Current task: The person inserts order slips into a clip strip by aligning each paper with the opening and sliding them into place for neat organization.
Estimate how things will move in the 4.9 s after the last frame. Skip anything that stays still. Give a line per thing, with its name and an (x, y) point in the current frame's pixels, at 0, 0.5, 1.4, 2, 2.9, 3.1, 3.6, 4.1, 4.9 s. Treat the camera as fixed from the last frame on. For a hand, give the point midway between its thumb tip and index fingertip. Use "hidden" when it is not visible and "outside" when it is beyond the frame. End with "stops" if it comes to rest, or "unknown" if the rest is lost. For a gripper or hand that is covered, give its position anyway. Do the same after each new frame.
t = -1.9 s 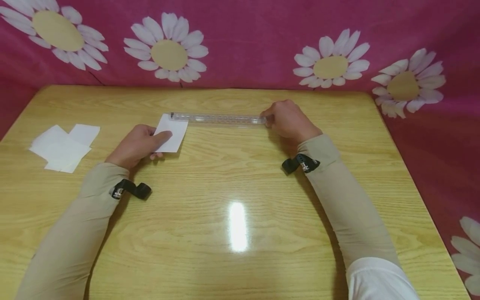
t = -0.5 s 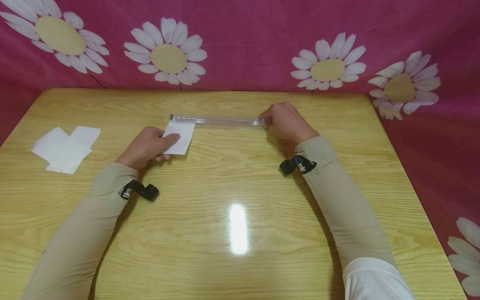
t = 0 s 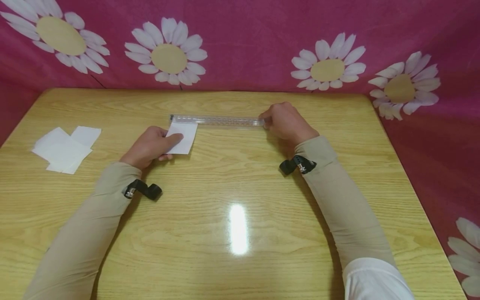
white paper order slip: (181, 136) (183, 136) (188, 136) (193, 137) (199, 137) (201, 137) (206, 137) (210, 138) (218, 139)
left hand: (186, 142) (188, 142) (193, 143) (197, 143) (203, 144) (205, 144) (210, 144) (214, 144) (221, 145)

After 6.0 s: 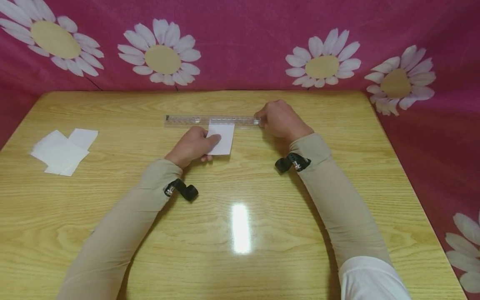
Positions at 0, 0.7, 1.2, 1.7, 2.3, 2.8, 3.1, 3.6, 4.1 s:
white paper order slip: (221, 137) (227, 136) (230, 136) (233, 137) (237, 136) (240, 136) (242, 136) (244, 136) (246, 136)
left hand: (223, 144) (228, 143) (231, 143) (234, 143) (237, 143) (242, 144) (244, 144) (247, 143) (249, 144)

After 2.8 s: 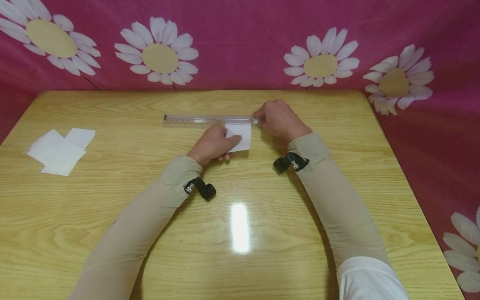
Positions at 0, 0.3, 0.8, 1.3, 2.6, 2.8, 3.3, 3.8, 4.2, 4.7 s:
white paper order slip: (238, 136) (240, 136) (243, 136) (245, 136) (253, 136) (255, 136) (258, 137) stops
left hand: (240, 143) (243, 144) (245, 143) (248, 143) (256, 143) (257, 143) (260, 144) (263, 143) (264, 142) (259, 139)

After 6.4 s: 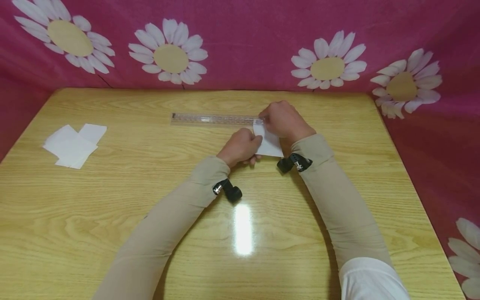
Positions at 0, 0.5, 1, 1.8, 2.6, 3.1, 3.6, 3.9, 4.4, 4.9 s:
left hand: (263, 146) (263, 146) (264, 146) (264, 145) (260, 152) (257, 155) (239, 149) (224, 143) (204, 130) (184, 118)

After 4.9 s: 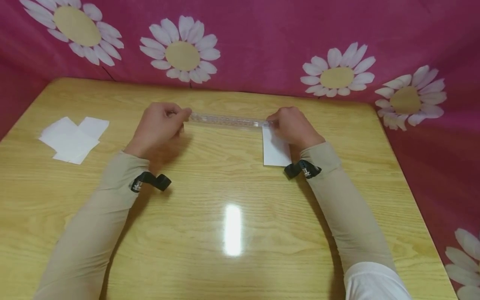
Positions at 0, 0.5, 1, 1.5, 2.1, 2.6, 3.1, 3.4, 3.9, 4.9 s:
left hand: (194, 118) (171, 104) (147, 94) (124, 89) (102, 92) (92, 99) (86, 108) (88, 118) (80, 128) (75, 137)

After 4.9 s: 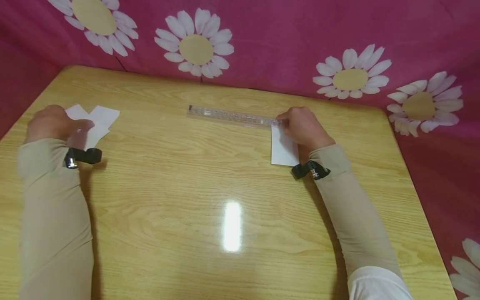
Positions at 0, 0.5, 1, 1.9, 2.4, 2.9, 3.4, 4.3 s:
white paper order slip: (78, 123) (80, 121) (80, 119) (82, 118) (83, 117) (83, 116) (83, 115) (84, 112)
left hand: (87, 126) (83, 125) (86, 124) (91, 128) (91, 126) (86, 121) (85, 117) (85, 112)

